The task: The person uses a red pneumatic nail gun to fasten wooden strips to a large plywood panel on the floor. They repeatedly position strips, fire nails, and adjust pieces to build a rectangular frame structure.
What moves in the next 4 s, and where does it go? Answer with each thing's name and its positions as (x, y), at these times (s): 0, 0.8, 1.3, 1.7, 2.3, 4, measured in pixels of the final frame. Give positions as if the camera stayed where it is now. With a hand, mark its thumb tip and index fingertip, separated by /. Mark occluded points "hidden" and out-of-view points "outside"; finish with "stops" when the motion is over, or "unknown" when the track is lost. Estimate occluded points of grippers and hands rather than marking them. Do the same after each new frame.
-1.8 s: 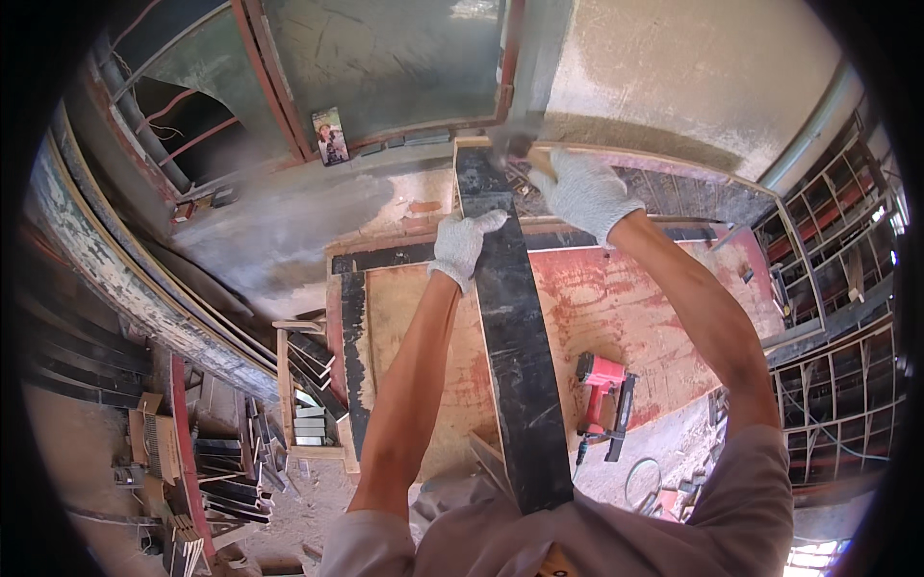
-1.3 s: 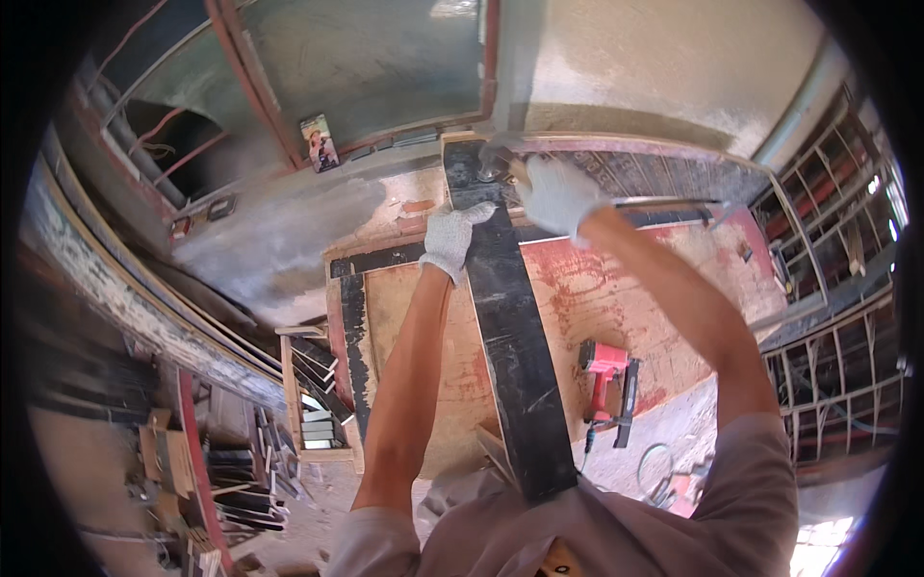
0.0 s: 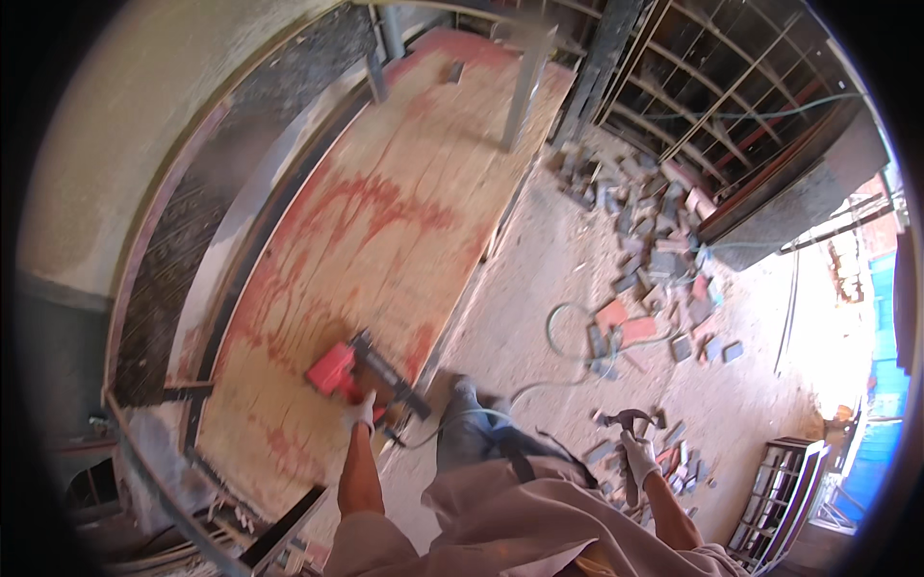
claw hammer: (631, 437) outside outside outside outside (500, 54)
red pneumatic nail gun: (357, 379) (367, 247) (367, 247) (367, 247) (367, 247) (571, 112)
plywood panel frame with black strips: (217, 202) (217, 202) (264, 134) (257, 140) (236, 156) (236, 156)
left hand: (368, 394)/(343, 400) (390, 164)/(383, 176) (407, 3)/(401, 11) (403, 2)/(397, 14) (395, 40)/(397, 57) (587, 127)/(562, 141)
right hand: (621, 429)/(618, 448) outside outside outside (452, 5)/(450, 10) (569, 142)/(564, 159)

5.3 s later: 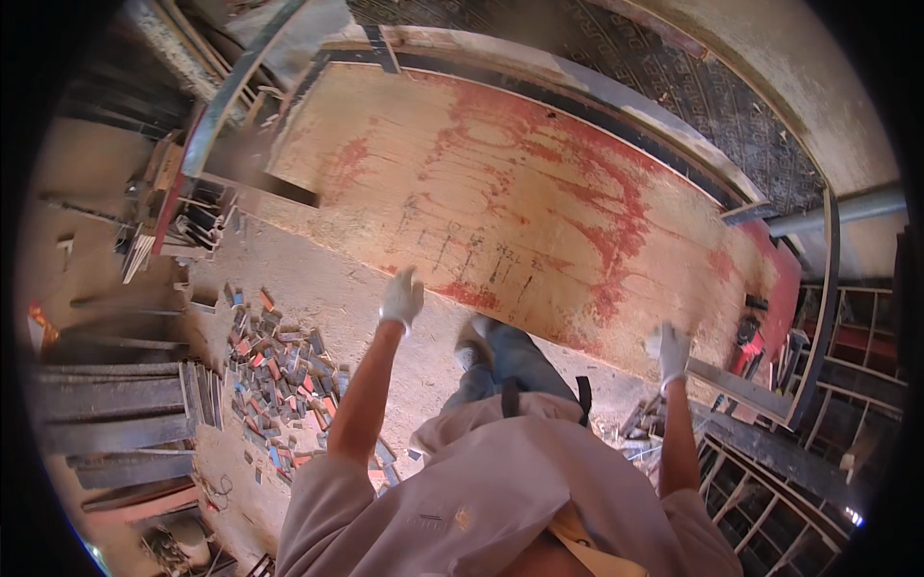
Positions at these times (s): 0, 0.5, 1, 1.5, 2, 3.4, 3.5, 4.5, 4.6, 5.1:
plywood panel frame with black strips: (635, 65) (595, 59) (616, 42) (579, 158) (465, 356) (389, 261) stops
left hand: (422, 283)/(412, 267) outside/(485, 6) outside (243, 130)/(229, 120) (297, 287)/(326, 282) (305, 270)/(305, 260) (265, 263)/(270, 257) (257, 330)/(267, 335) (250, 310)/(260, 315) (175, 192)/(180, 195)
right hand: (661, 324)/(655, 335) (775, 113)/(747, 120) (813, 134)/(797, 127) (804, 393)/(811, 370) (612, 421)/(600, 388) (515, 311)/(520, 310) (395, 269)/(415, 257) (338, 235)/(353, 228) (323, 233)/(336, 225) (186, 158)/(195, 152)

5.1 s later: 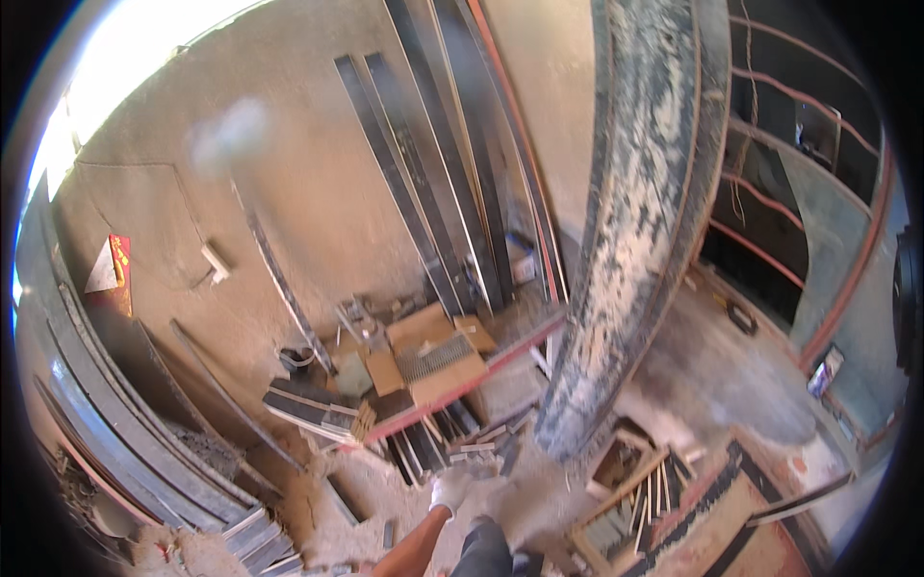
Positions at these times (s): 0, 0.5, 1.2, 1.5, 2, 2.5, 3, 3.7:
long black plywood strip: (397, 195) (397, 195) (364, 173) (461, 161) (719, 567) outside hidden hidden
left hand: (467, 476)/(463, 473) (423, 214)/(407, 205) (366, 168)/(371, 177) (467, 145)/(486, 164) (577, 490)/(598, 478) (605, 503)/(593, 501) (504, 328)/(493, 326) (403, 202)/(405, 208)
right hand: (581, 519)/(591, 513) (536, 372)/(548, 371) (537, 365)/(550, 363) (550, 363)/(570, 354) (694, 554)/(687, 533) (637, 544)/(636, 541) outside (553, 422)/(562, 419)

